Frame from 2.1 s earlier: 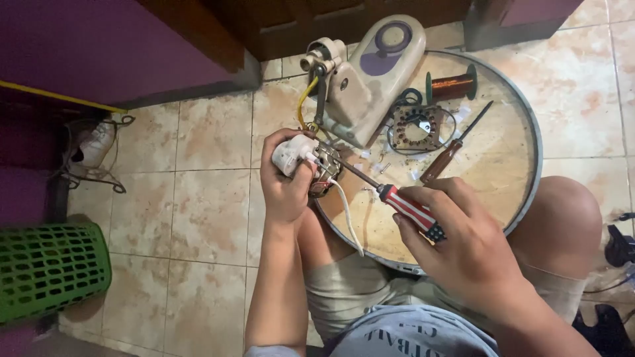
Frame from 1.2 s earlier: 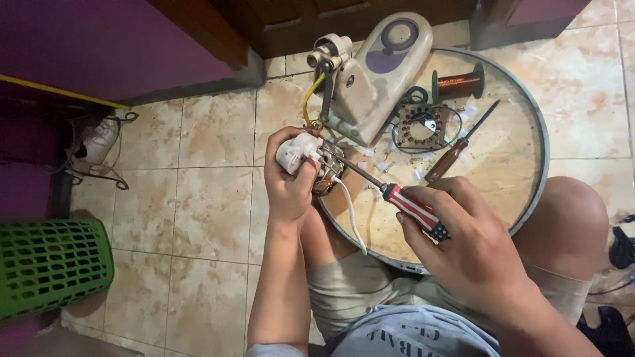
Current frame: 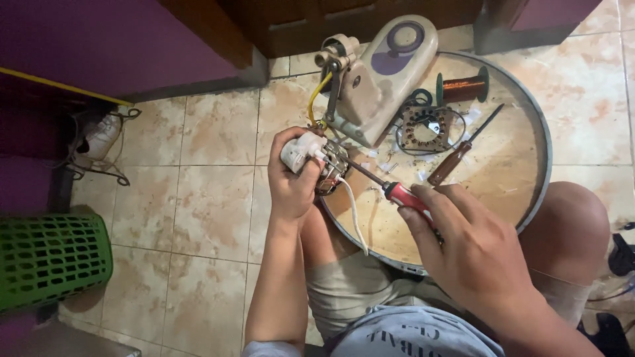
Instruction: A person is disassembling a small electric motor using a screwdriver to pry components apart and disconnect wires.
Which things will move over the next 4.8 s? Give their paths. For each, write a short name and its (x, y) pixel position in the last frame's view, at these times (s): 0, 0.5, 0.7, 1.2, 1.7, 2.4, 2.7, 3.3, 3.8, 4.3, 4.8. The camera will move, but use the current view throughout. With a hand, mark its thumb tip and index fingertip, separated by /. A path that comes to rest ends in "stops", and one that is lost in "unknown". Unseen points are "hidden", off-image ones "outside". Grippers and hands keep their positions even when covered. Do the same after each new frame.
screwdriver with stars-and-stripes handle: (391, 189) (391, 191) (390, 187) (390, 186) (393, 187) (394, 191) (392, 190) (393, 191) (395, 189) (393, 187) (383, 208)
left hand: (317, 157)/(309, 138) (316, 160)/(309, 140) (314, 158)/(307, 139) (310, 158)/(305, 140) (314, 158)/(307, 140) (321, 159)/(312, 140) (321, 159)/(311, 140) (321, 159)/(311, 140) (321, 160)/(313, 141) (318, 158)/(308, 137) (286, 151)/(303, 130)
right hand: (410, 211)/(417, 186) (400, 211)/(407, 190) (404, 212)/(414, 190) (401, 207)/(415, 182) (399, 205)/(415, 186) (405, 220)/(422, 191) (408, 210)/(415, 189) (407, 215)/(428, 193) (401, 208)/(415, 184) (402, 201)/(406, 194) (404, 230)/(401, 207)

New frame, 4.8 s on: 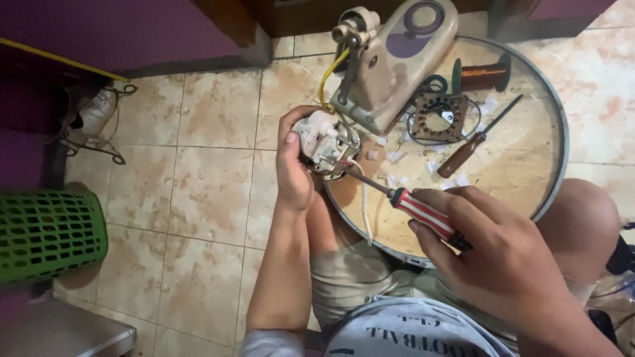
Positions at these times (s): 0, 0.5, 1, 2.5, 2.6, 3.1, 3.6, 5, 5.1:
small electric motor with white gearbox: (326, 143) (328, 141) (322, 142) (332, 145) (333, 145) (340, 141) (341, 135) (348, 135) (348, 135)
screwdriver with stars-and-stripes handle: (400, 197) (406, 195) (439, 177) (428, 177) stops
left hand: (295, 133)/(313, 112) (297, 129)/(319, 108) (297, 137)/(307, 111) (294, 138)/(321, 109) (296, 138)/(322, 110) (316, 134)/(331, 108) (318, 132)/(333, 105) stops
right hand: (419, 222)/(418, 198) (422, 216)/(421, 189) (457, 203)/(457, 177) (402, 193)/(396, 192) (399, 186)/(402, 188) (361, 170)/(355, 166) (352, 153)/(351, 149) stops

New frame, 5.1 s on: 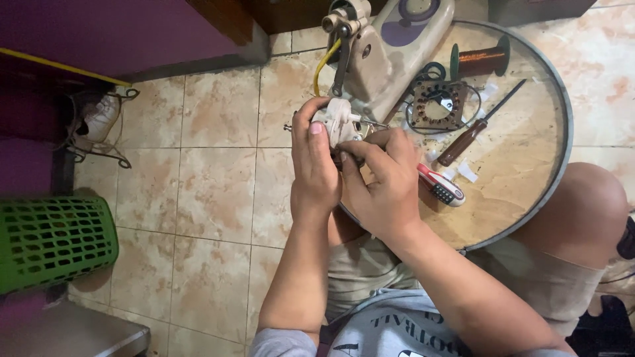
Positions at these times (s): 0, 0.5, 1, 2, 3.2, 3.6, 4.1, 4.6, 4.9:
small electric motor with white gearbox: (341, 130) (339, 130) (341, 128) (335, 132) (323, 137) stops
screwdriver with stars-and-stripes handle: (419, 170) (419, 170) (419, 170) (419, 170) (442, 153) (396, 182) (387, 181) (390, 182) (404, 179)
left hand: (315, 128)/(326, 99) (312, 126)/(323, 98) (311, 125)/(324, 96) (308, 124)/(320, 98) (288, 127)/(309, 107) (285, 121)/(309, 102) stops
right hand: (347, 149)/(342, 143) (343, 150)/(343, 143) (345, 148)/(342, 142) (354, 160)/(354, 148) (460, 175)/(465, 153) (426, 201)/(431, 180) (418, 197)/(419, 180) (416, 199)/(419, 180) (415, 202)/(416, 179)

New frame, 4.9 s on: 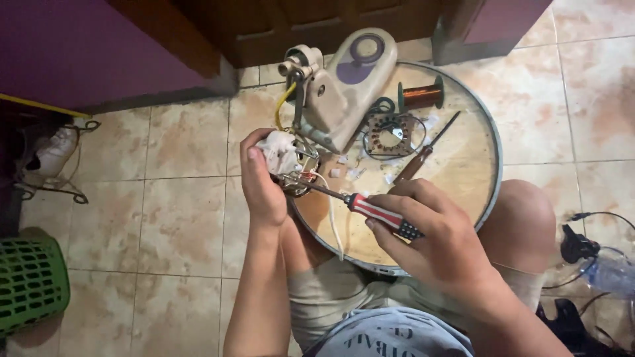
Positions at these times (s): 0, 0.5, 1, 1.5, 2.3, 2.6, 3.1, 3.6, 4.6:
screwdriver with stars-and-stripes handle: (354, 201) (354, 203) (353, 203) (351, 205) (349, 217) (354, 221) (347, 220) (348, 216) (350, 213)
left hand: (252, 150)/(271, 132) (251, 151)/(268, 134) (249, 151)/(270, 133) (249, 151)/(270, 133) (254, 156)/(272, 139) (254, 162)/(272, 144) (249, 162)/(268, 143) stops
right hand: (372, 221)/(371, 200) (371, 222)/(372, 203) (372, 223)/(373, 204) (371, 224)/(371, 206) (367, 239)/(371, 215) (375, 241)/(378, 219) (363, 240)/(378, 226) (352, 234)/(372, 223) (355, 229)/(377, 226)

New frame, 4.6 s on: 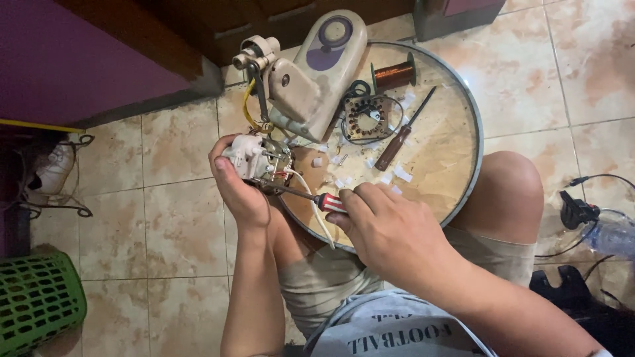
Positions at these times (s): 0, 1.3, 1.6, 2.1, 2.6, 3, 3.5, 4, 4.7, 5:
screwdriver with stars-and-stripes handle: (323, 201) (308, 206) (307, 211) (309, 207) (307, 207) (308, 208) (312, 204) (316, 205) (310, 205) (310, 202)
right hand: (332, 217)/(354, 212) (334, 215)/(351, 203) (338, 226)/(353, 208) (343, 216)/(356, 203) (337, 214)/(356, 205) (335, 225)/(354, 203) (332, 213)/(348, 206) (332, 220)/(334, 197) (335, 215)/(337, 203) (338, 214)/(354, 202)

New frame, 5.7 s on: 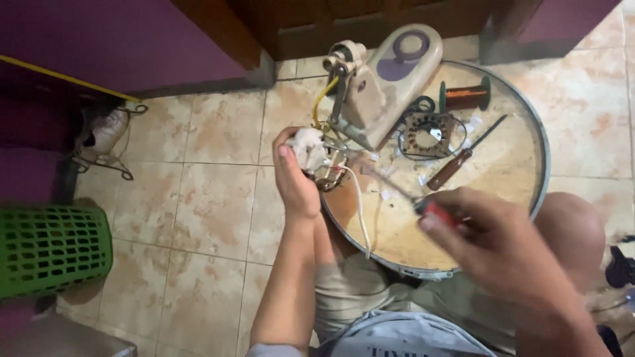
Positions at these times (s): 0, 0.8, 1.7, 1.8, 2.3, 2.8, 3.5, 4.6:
small electric motor with white gearbox: (316, 157) (321, 158) (323, 159) (323, 160) (325, 161) (323, 160) (327, 152) (330, 151)
screwdriver with stars-and-stripes handle: (422, 205) (391, 176) stops
left hand: (282, 148)/(299, 131) (311, 153)/(306, 131) (292, 158)/(315, 128) (293, 157)/(312, 128) (292, 161)/(319, 131) (288, 157)/(317, 128) (292, 155)/(323, 125) (301, 153)/(326, 125)
right hand: (422, 227)/(421, 219) (395, 196)/(401, 179) (384, 181)/(385, 172) (394, 175)/(393, 170) (397, 170)/(394, 162) (395, 169)/(401, 163) (343, 168)/(335, 164) (334, 163)/(329, 160)

